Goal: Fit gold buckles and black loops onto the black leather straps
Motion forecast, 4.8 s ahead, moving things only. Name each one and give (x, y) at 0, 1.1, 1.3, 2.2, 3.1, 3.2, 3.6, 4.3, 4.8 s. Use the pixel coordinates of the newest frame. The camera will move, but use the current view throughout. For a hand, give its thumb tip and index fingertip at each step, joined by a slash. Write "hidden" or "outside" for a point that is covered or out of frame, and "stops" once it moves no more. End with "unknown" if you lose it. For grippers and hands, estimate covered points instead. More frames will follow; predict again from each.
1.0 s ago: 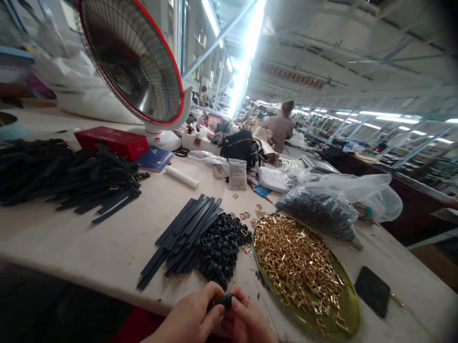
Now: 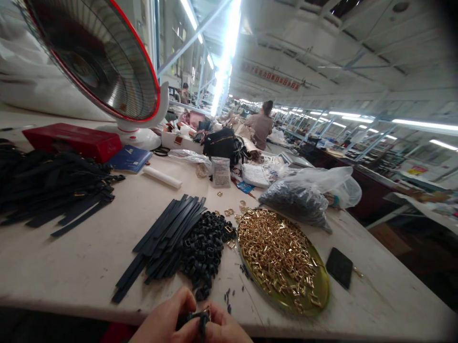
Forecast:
black leather strap: (192, 317) outside outside outside (179, 325) (177, 317) (99, 229) (104, 227) (108, 225)
black leather strap: hidden hidden hidden hidden hidden hidden hidden (134, 217) (174, 327)
left hand: (200, 318)/(193, 320) outside outside outside (178, 337)/(183, 336) (173, 326)/(174, 331) (136, 214)/(131, 212) (147, 220)/(138, 215) (196, 303)/(202, 296)
right hand: (209, 331)/(206, 322) (205, 334)/(207, 337) (200, 342)/outside outside unknown

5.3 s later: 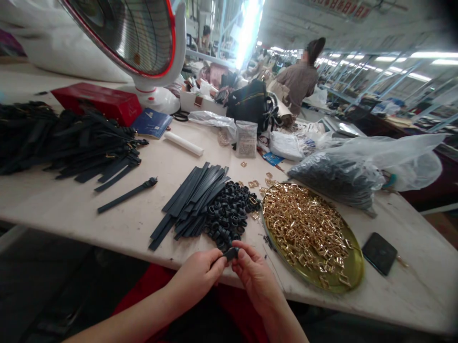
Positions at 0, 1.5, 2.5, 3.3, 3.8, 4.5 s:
black leather strap: (228, 255) (241, 233) (226, 254) (226, 290) (232, 283) (229, 292)
gold buckle: hidden (253, 239) (236, 263) (231, 288) (225, 285) (222, 294)
small black loop: (235, 252) (236, 237) (220, 258) hidden hidden hidden
left hand: (227, 258)/(224, 275) (248, 242)/(245, 242) (231, 264)/(230, 267) (226, 299)/(227, 314) (230, 288)/(225, 303) (226, 299)/(222, 315)
right hand: (239, 251)/(235, 244) (261, 237)/(252, 242) (233, 277)/(235, 252) (237, 286)/(235, 277) (237, 281)/(233, 290) (233, 294)/(230, 292)

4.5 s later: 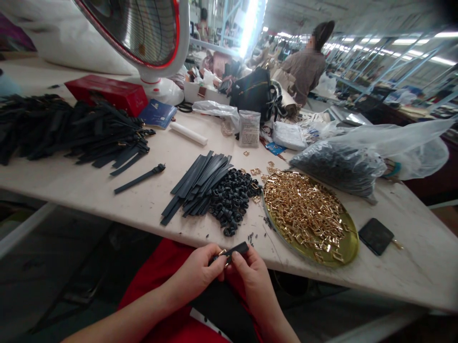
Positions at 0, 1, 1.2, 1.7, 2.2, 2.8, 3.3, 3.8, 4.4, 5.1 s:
black leather strap: (140, 179) (140, 179) (140, 179) (140, 179) (140, 179) (140, 179) (140, 179) (140, 179) (140, 179) (130, 167)
black leather strap: (230, 253) (211, 239) (218, 237) (221, 246) (229, 244) (221, 261) (228, 263) (230, 262) (222, 275) (127, 171)
gold buckle: (224, 255) hidden hidden hidden (227, 244) (235, 259) (244, 258) (245, 257) (240, 273) (153, 157)
small black loop: hidden (224, 231) (231, 231) (231, 241) (238, 242) hidden hidden hidden hidden hidden
left hand: (227, 258)/(224, 270) (211, 239)/(210, 248) (218, 237)/(217, 248) (226, 243)/(227, 253) (225, 244)/(226, 234) (228, 263)/(221, 263) (232, 272)/(233, 265) (233, 271)/(234, 263) (225, 282)/(219, 298) (141, 163)/(146, 154)
right hand: (233, 254)/(231, 255) (228, 235)/(226, 235) (235, 231)/(234, 237) (237, 241)/(234, 235) (237, 242)/(234, 240) (233, 264)/(232, 262) (234, 256)/(232, 259) (238, 253)/(235, 255) (232, 273)/(224, 268) unknown

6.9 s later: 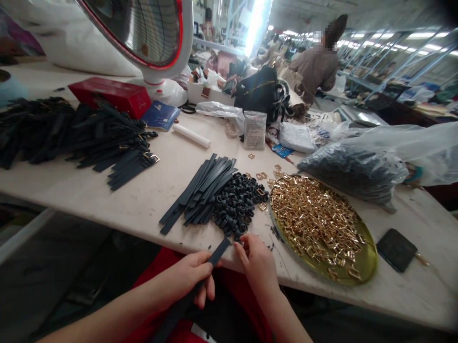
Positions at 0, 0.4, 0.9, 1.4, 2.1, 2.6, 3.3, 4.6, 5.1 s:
black leather strap: (199, 281) (194, 291) (223, 265) (231, 265) (232, 246) (234, 264) (222, 240) (235, 275) (234, 275)
gold buckle: hidden hidden hidden hidden hidden hidden (237, 251) (232, 283) (229, 274)
small black loop: (242, 244) (247, 243) (239, 255) (235, 261) (229, 249) (231, 265) hidden hidden hidden
left hand: (218, 265)/(222, 271) (216, 271)/(223, 270) (222, 270)/(219, 284) (229, 271)/(227, 288) (227, 248)/(232, 253) (236, 272)/(243, 262) (232, 246)/(231, 249) (236, 280)/(229, 293) (238, 283)/(222, 289)
right hand: (238, 243)/(241, 243) (247, 244)/(246, 244) (242, 256)/(242, 253) (239, 262)/(242, 256) (280, 222)/(283, 224) (284, 224)/(282, 228) (238, 258)/(237, 255) (242, 269)/(236, 278) (235, 279)/(236, 285)

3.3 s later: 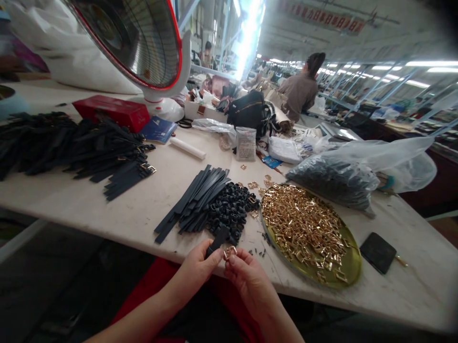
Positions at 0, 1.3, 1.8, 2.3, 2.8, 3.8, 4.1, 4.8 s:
black leather strap: (216, 244) (229, 277) (227, 277) (226, 259) (225, 259) (231, 243) (228, 261) (230, 259)
gold buckle: (230, 252) (226, 285) (223, 276) hidden hidden hidden hidden (226, 263)
small black loop: hidden hidden hidden hidden (249, 205) (241, 242) (236, 259) (236, 254)
left hand: (225, 249)/(224, 252) (229, 281)/(223, 294) (232, 284)/(216, 291) (229, 262)/(226, 271) (228, 261)/(222, 273) (231, 246)/(232, 253) (233, 263)/(228, 278) (229, 266)/(237, 268)
right hand: (230, 258)/(230, 256) (235, 271)/(230, 280) (228, 281)/(230, 287) (256, 215)/(256, 218) (249, 207)/(248, 207) (237, 247)/(241, 248) (240, 257)/(243, 255) (244, 259)/(241, 255)

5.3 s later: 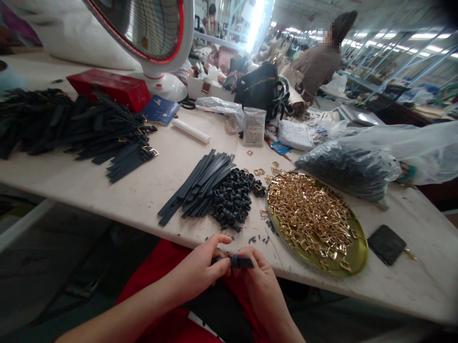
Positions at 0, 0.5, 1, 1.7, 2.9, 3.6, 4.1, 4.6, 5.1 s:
black leather strap: (233, 261) (214, 278) (223, 272) (219, 288) (134, 177) stops
black leather strap: hidden hidden hidden hidden (189, 178) (214, 246) (221, 244) (216, 230) (230, 232)
gold buckle: (227, 257) (232, 278) (242, 266) hidden (158, 164) stops
small black loop: hidden hidden hidden hidden hidden hidden (260, 190) (257, 197) (243, 232)
left hand: (231, 261)/(231, 243) (224, 280)/(221, 275) (228, 276)/(226, 276) (219, 300)/(226, 292) (195, 169)/(194, 170) (213, 225)/(206, 228) (225, 230)/(219, 231) (231, 224)/(224, 231) (233, 234)/(232, 244)
right hand: (247, 253)/(236, 263) (230, 291)/(231, 291) (231, 263)/(231, 261) (228, 289)/(219, 279) (220, 244)/(217, 234) (222, 292)/(228, 290) (260, 193)/(263, 195) (257, 199)/(256, 196) (247, 232)/(242, 225)

